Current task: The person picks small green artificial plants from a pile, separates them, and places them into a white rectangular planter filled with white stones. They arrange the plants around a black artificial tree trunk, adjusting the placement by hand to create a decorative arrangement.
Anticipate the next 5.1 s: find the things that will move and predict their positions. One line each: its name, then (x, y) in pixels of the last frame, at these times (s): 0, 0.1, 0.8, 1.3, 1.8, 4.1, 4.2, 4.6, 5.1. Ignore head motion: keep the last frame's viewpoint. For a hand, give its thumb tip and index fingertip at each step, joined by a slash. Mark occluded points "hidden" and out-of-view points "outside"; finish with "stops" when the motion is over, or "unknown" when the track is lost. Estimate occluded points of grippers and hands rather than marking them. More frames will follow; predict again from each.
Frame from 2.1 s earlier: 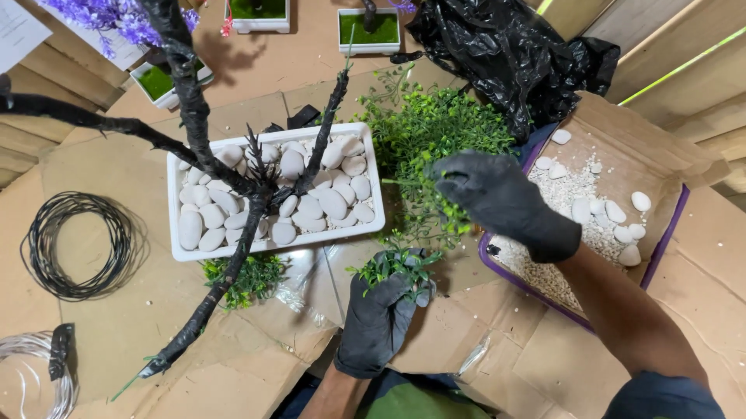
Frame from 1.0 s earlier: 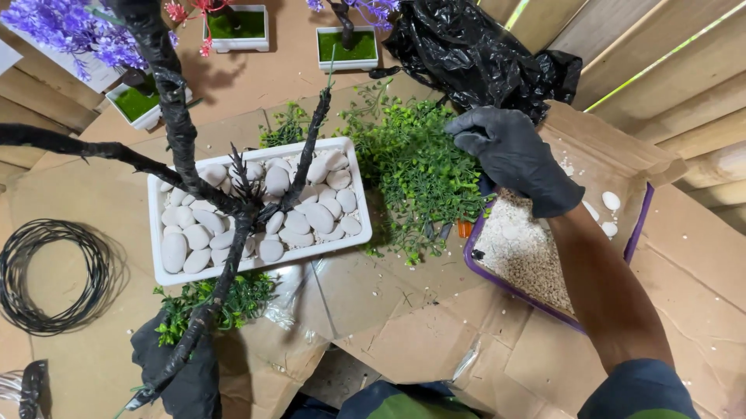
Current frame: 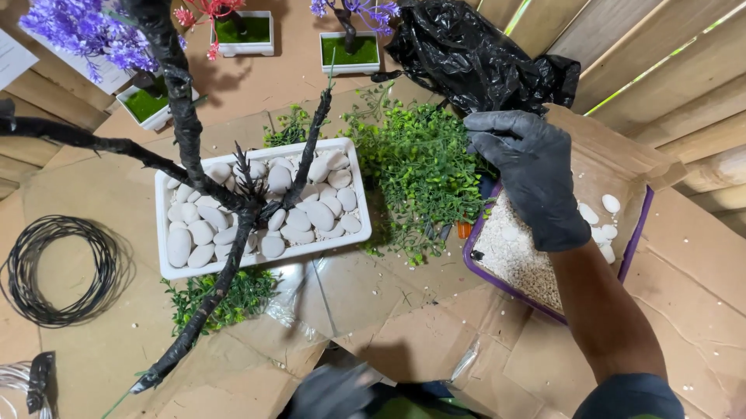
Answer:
bright green plastic sprig: hidden hidden (431, 173) (319, 376) (174, 351) hidden hidden hidden hidden
small green plastic sprig: hidden hidden hidden hidden hidden (483, 180) (447, 238) (391, 334) hidden
sparse green plastic stem: hidden hidden (505, 117) (397, 113) hidden hidden hidden hidden hidden
left hand: (400, 391)/(397, 372) (428, 348)/(419, 319) (422, 201)/(427, 201) (336, 374)/(322, 341) (139, 342)/(135, 325) unknown
right hand: (471, 132)/(473, 117) (470, 141)/(469, 124) (539, 109)/(539, 94) (448, 88)/(443, 64) (462, 165)/(421, 144) (501, 166)/(497, 144) (487, 215)/(479, 199) (441, 318)/(433, 290) (477, 201)/(481, 197)

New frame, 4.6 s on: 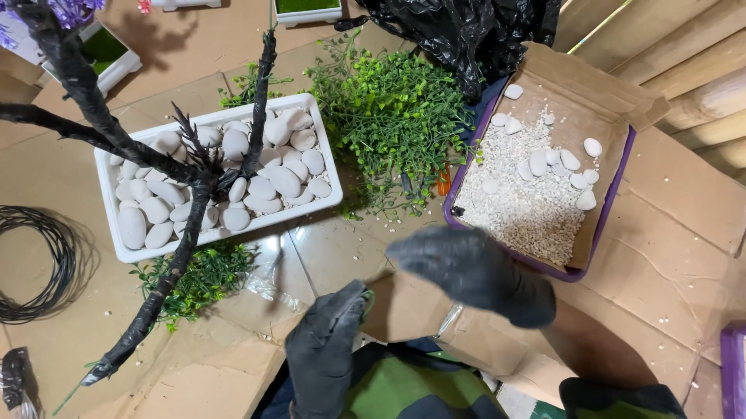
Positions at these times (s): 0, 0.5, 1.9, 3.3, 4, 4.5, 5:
leafy green plastic sprig: hidden hidden (462, 152) (400, 232) (338, 252) (206, 287) hidden
thin green budded stem: hidden hidden hidden (292, 288) (289, 296) (285, 303) (281, 310)
left hand: (362, 308)/(357, 286) (163, 372)/(152, 360) (309, 333)/(303, 322) (315, 304)/(334, 267) (317, 329)/(305, 300) (325, 336)/(341, 332) (304, 354)/(299, 320)
right hand: (418, 278)/(407, 250) (454, 154)/(458, 150) (459, 184)/(454, 157) (399, 252)/(397, 243) (343, 268)/(346, 256) (218, 279)/(218, 267) (291, 292)/(285, 280)

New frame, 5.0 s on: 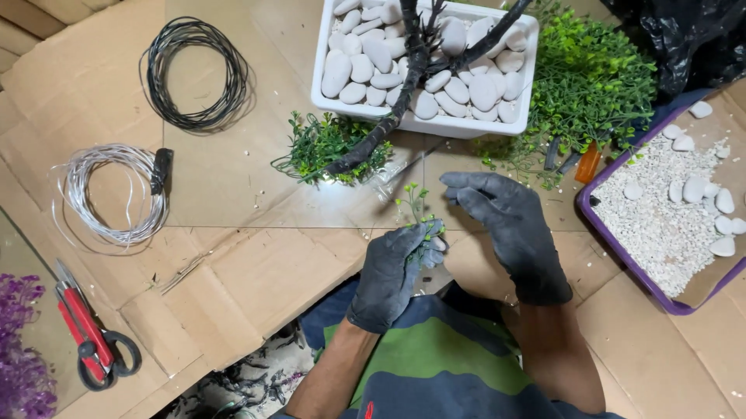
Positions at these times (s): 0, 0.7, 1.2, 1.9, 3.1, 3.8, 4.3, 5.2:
large tangle of green artificial plants: (589, 87) (589, 87) (589, 87) (589, 87) (589, 87) (610, 65) (619, 49) (619, 49)
thin green budded stem: (416, 209) (573, 191) hidden hidden hidden hidden hidden hidden
left hand: (421, 256)/(429, 225) (465, 229)/(478, 227) (485, 232)/(494, 231) (471, 227)/(478, 224) (466, 223)/(472, 220) (462, 226)/(463, 225) stops
right hand: (458, 190)/(449, 180) (586, 158)/(572, 164) (623, 11)/outside (551, 83)/(554, 58) (629, 85)/(640, 36) (616, 24)/(593, 31) (646, 34)/(644, 15) (686, 70)/(682, 56)

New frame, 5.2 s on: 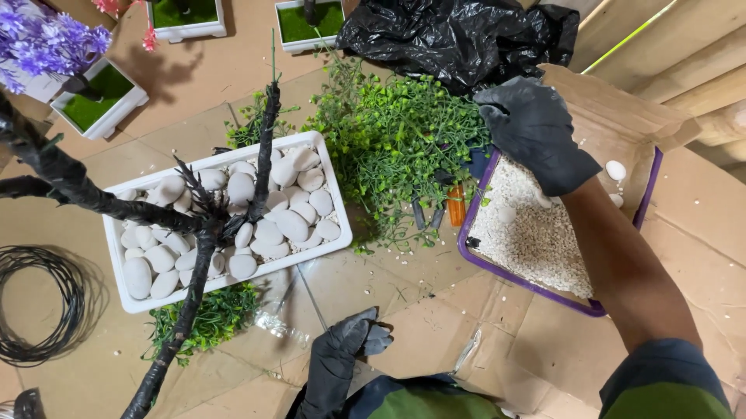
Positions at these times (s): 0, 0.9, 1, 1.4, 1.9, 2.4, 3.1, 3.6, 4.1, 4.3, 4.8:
large tangle of green artificial plants: (399, 142) (387, 141) (397, 136) (429, 124) (416, 115) (421, 117) (421, 125) stops
green sprig with round buds: hidden hidden hidden hidden hidden hidden hidden hidden (429, 106) (426, 158) (390, 282)
left hand: (366, 320)/(376, 310) (366, 321)/(378, 310) (367, 320)/(378, 310) (368, 321)/(379, 311) (369, 322)/(379, 312) (367, 321)/(379, 312) (365, 322)/(379, 312) (372, 326)/(380, 313) (365, 324)/(376, 310) (364, 329)/(376, 313) (382, 316)/(386, 292)
right hand: (487, 106)/(478, 93) (428, 140)/(412, 136) (455, 119)/(446, 113) (485, 118)/(499, 114) (387, 185)/(385, 143) (454, 114)/(445, 116) (506, 77)/(501, 39) (413, 92)/(416, 90) (457, 78)/(453, 66) (436, 125)/(419, 111) (405, 312)/(391, 307)

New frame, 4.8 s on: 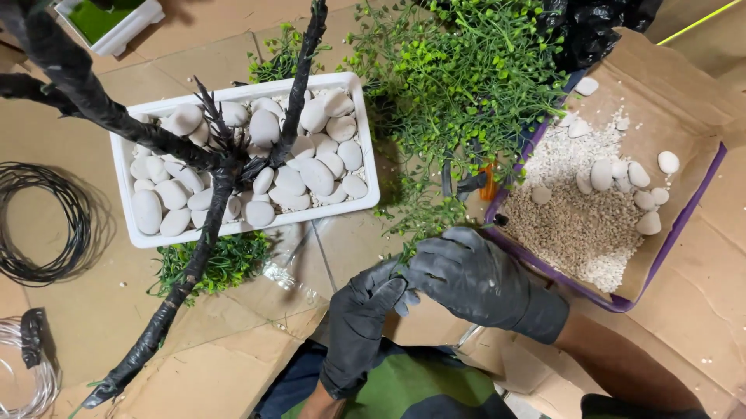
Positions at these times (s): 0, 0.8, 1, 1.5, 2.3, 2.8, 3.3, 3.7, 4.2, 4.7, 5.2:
large tangle of green artificial plants: (466, 81) (466, 81) (466, 81) (466, 81) (466, 81) (466, 81) (474, 51) (468, 62) (450, 66) (469, 37) (461, 61)
green sprig with round buds: (410, 249) (398, 287) (375, 287) (369, 285) (362, 266) (360, 261) stops
wispy green plastic stem: (429, 215) (420, 224) (430, 198) hidden hidden hidden hidden hidden hidden hidden hidden
left hand: (399, 282)/(404, 259) (366, 296)/(367, 279) (342, 297)/(342, 284) (341, 295)/(342, 281) (337, 278)/(332, 265) (336, 272)/(336, 259) stops
right hand: (424, 281)/(409, 275) (461, 199)/(427, 192) (464, 193)/(467, 180) (490, 172)/(529, 113) (450, 310)/(421, 307) (436, 116)/(440, 67) (508, 7)/outside (548, 60)/(521, 15) (494, 90)/(500, 25) (492, 74)/(484, 38) (540, 70)/(511, 14)

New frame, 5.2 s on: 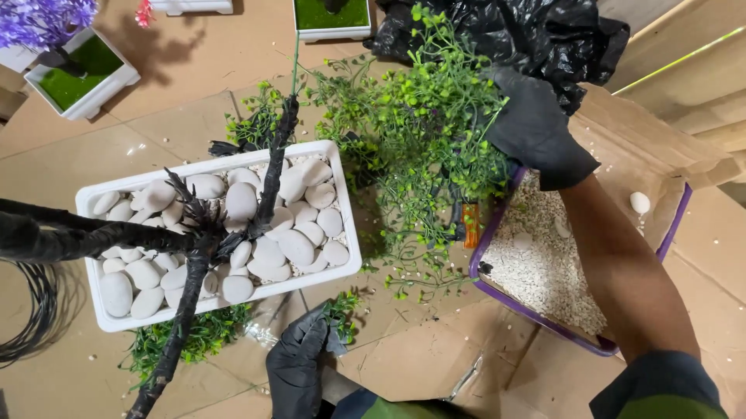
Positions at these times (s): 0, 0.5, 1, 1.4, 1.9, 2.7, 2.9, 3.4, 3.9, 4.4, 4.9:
green sprig with round buds: (343, 314) (343, 315) (342, 315) (343, 318) (395, 375) (440, 216) (431, 205) (456, 239) (376, 382) (303, 347) (242, 334)
green sprig with pointed leaves: hidden hidden hidden hidden hidden (541, 113) (530, 142) (568, 154) (552, 189) (446, 306) (409, 309)
left hand: (321, 326)/(317, 311) (321, 329)/(319, 311) (320, 326)/(319, 309) (321, 328)/(320, 310) (360, 364)/(381, 330) (410, 223)/(414, 208) (425, 239)/(412, 212) (432, 245)/(429, 202) (332, 376)/(350, 343) (282, 335)/(280, 325) (249, 319)/(219, 321)
right hand: (510, 128)/(479, 75) (588, 110)/(542, 54) (485, 161)/(485, 173) (476, 166)/(470, 144) (475, 182)/(462, 172) (568, 131)/(581, 102) (571, 144)/(564, 130) (573, 191)/(550, 178) (525, 247)/(522, 238) (424, 341)/(426, 343) (391, 343)/(394, 338)

